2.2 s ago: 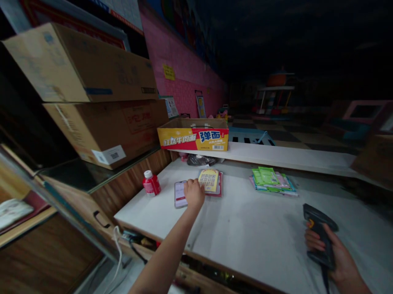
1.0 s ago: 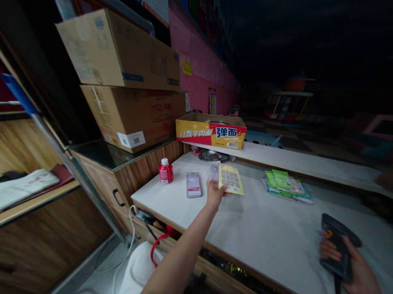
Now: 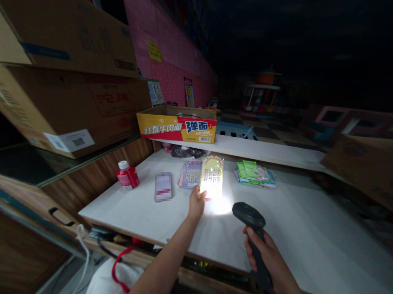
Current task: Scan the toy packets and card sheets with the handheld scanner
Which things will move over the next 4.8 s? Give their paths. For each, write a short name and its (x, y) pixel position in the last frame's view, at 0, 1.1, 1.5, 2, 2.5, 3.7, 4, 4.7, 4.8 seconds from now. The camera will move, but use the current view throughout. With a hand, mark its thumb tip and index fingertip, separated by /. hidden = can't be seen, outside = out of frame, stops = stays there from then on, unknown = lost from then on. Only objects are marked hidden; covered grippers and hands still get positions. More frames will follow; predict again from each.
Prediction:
black handheld barcode scanner: (254, 233) (305, 225) (303, 222) (303, 225) (302, 227) (259, 237) (254, 232) (245, 220) (253, 218)
yellow sticker sheet packet: (212, 177) (245, 199) (251, 191) (251, 194) stops
purple sticker sheet packet: (192, 174) (192, 174) (192, 174) (192, 174) (192, 177) (212, 179) stops
left hand: (206, 192)/(205, 190) (239, 206)/(239, 203) (251, 209)/(250, 203) (193, 181)/(184, 178) (189, 183)/(184, 182) (206, 196)/(208, 190) (206, 195)/(207, 191) (208, 195)/(207, 189) (210, 194)/(207, 189)
right hand: (247, 228)/(244, 234) (310, 219)/(301, 219) (307, 216)/(297, 216) (305, 219)/(298, 221) (303, 220)/(296, 220) (251, 234)/(250, 239) (246, 226)/(246, 231) (239, 213)/(238, 219) (247, 210)/(244, 214)

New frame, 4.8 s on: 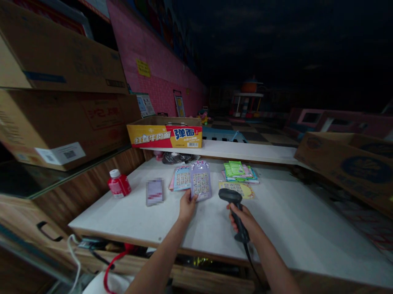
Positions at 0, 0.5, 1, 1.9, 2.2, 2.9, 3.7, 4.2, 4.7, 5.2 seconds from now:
black handheld barcode scanner: (236, 209) (271, 205) (270, 203) (270, 207) (268, 208) (223, 217) (219, 215) (214, 212) (241, 210) (265, 208)
purple sticker sheet packet: (200, 180) (226, 188) (235, 189) stops
blue sticker sheet packet: (182, 178) (182, 178) (182, 178) (186, 179) (189, 184) (188, 180) (188, 179) (187, 180) (186, 178) (214, 188)
left hand: (199, 194)/(197, 190) (214, 182)/(212, 182) (228, 199)/(228, 197) (180, 188)/(171, 184) (188, 193)/(184, 191) (185, 196)/(184, 191) (185, 197)/(185, 190) (186, 196)/(185, 191) (187, 193)/(184, 190) (201, 183)/(200, 186)
right hand: (230, 202)/(229, 208) (275, 199)/(269, 202) (272, 197)/(268, 199) (271, 202)/(267, 202) (266, 202)/(263, 203) (214, 213)/(216, 217) (210, 210)/(214, 216) (205, 206)/(210, 214) unknown

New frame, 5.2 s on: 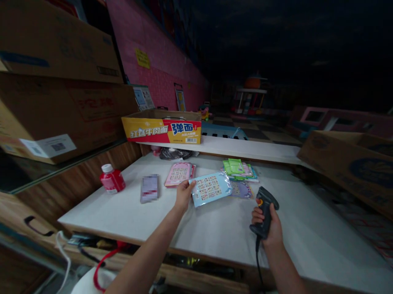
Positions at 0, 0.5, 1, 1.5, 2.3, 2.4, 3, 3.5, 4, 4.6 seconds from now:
black handheld barcode scanner: (264, 210) (262, 208) (262, 209) (263, 210) (248, 209) (239, 210) (215, 218) (212, 215) (208, 212) (204, 210)
blue sticker sheet packet: (211, 188) (232, 188) stops
pink sticker sheet packet: (178, 173) (178, 173) (178, 173) (178, 173) (185, 174) stops
left hand: (197, 181)/(197, 184) (219, 192)/(214, 183) (214, 190)/(211, 183) (177, 184)/(166, 182) unknown
right hand: (269, 205)/(260, 201) (266, 201)/(257, 199) (266, 203)/(257, 201) (265, 206)/(258, 202) (244, 203)/(242, 205) (232, 205)/(232, 206) (204, 210)/(210, 221) (201, 207)/(206, 217) (197, 204)/(202, 213) (195, 201)/(199, 210)

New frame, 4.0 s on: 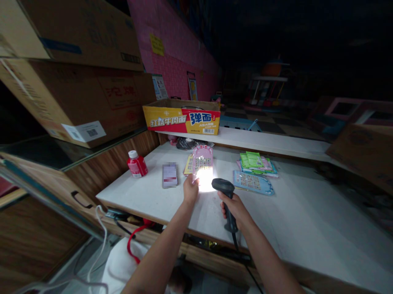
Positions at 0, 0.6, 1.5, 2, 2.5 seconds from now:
black handheld barcode scanner: (227, 200) (224, 197) (282, 200) stops
pink sticker sheet packet: (203, 165) (203, 165) (214, 183) (250, 179) (255, 179)
left hand: (198, 180)/(199, 174) (199, 179)/(198, 175) (203, 173)/(202, 174) (237, 171)/(233, 171) (247, 186)/(241, 179)
right hand: (217, 191)/(221, 200) (214, 188)/(218, 197) (286, 194)/(278, 195) (289, 192)/(281, 195) (285, 191)/(279, 193)

